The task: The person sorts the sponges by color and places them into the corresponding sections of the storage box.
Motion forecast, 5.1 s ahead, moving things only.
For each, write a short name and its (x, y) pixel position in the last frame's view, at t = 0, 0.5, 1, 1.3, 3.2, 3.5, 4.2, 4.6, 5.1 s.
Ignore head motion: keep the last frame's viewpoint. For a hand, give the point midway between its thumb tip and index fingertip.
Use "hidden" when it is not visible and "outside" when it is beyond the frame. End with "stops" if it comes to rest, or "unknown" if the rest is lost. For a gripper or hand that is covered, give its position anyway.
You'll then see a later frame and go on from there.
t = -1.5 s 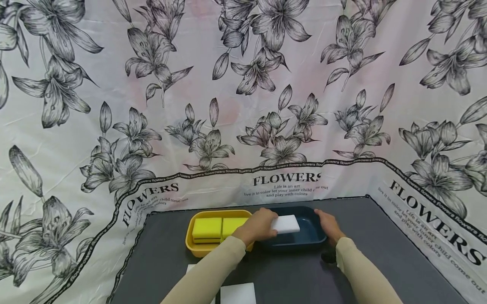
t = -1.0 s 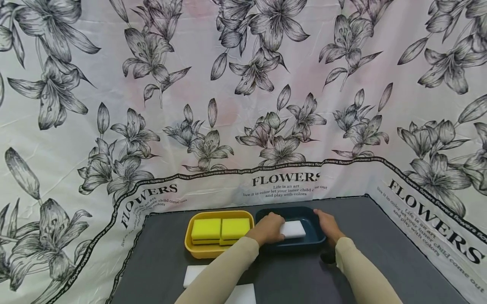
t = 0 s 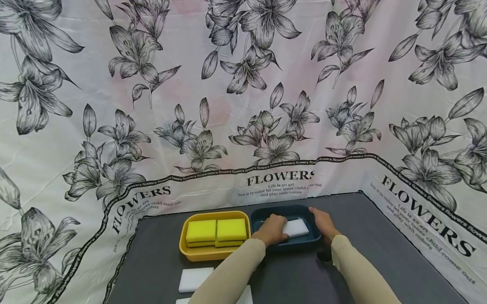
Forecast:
white sponge: (247, 296) (247, 296) (247, 296) (247, 296) (247, 296) (247, 291) (250, 277) (251, 270) (267, 237)
left hand: (292, 230) (291, 223) (283, 226) (278, 228) (230, 296) unknown

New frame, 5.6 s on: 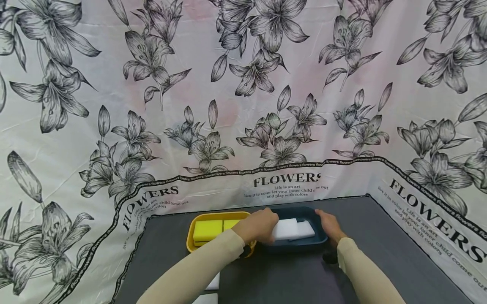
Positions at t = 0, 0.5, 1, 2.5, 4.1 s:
white sponge: (285, 229) (291, 227) (300, 226) stops
left hand: (278, 233) (285, 231) (294, 230) (292, 229) (233, 268)

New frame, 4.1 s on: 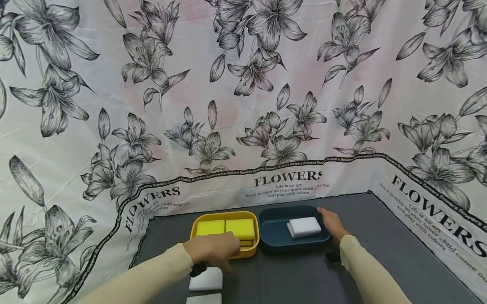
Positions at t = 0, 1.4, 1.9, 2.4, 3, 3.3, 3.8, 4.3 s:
white sponge: (206, 279) (210, 278) (211, 278) (223, 264) (258, 228) (268, 220) (276, 223) (281, 226)
left hand: (235, 268) (203, 280) (203, 280) (219, 264) (253, 230) (263, 223) (272, 225) (277, 227)

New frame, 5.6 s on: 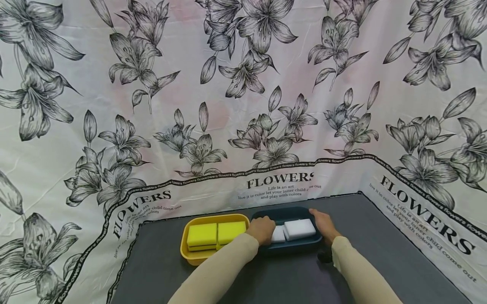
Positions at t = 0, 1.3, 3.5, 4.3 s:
left hand: (274, 234) (261, 233) outside unknown

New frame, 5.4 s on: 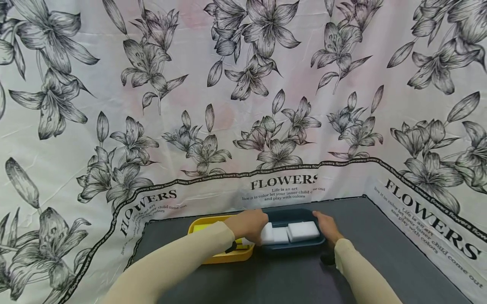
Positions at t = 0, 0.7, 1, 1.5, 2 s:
white sponge: (261, 234) (274, 226) (277, 228) stops
left hand: (267, 235) (277, 228) (279, 230) (281, 233) (280, 225)

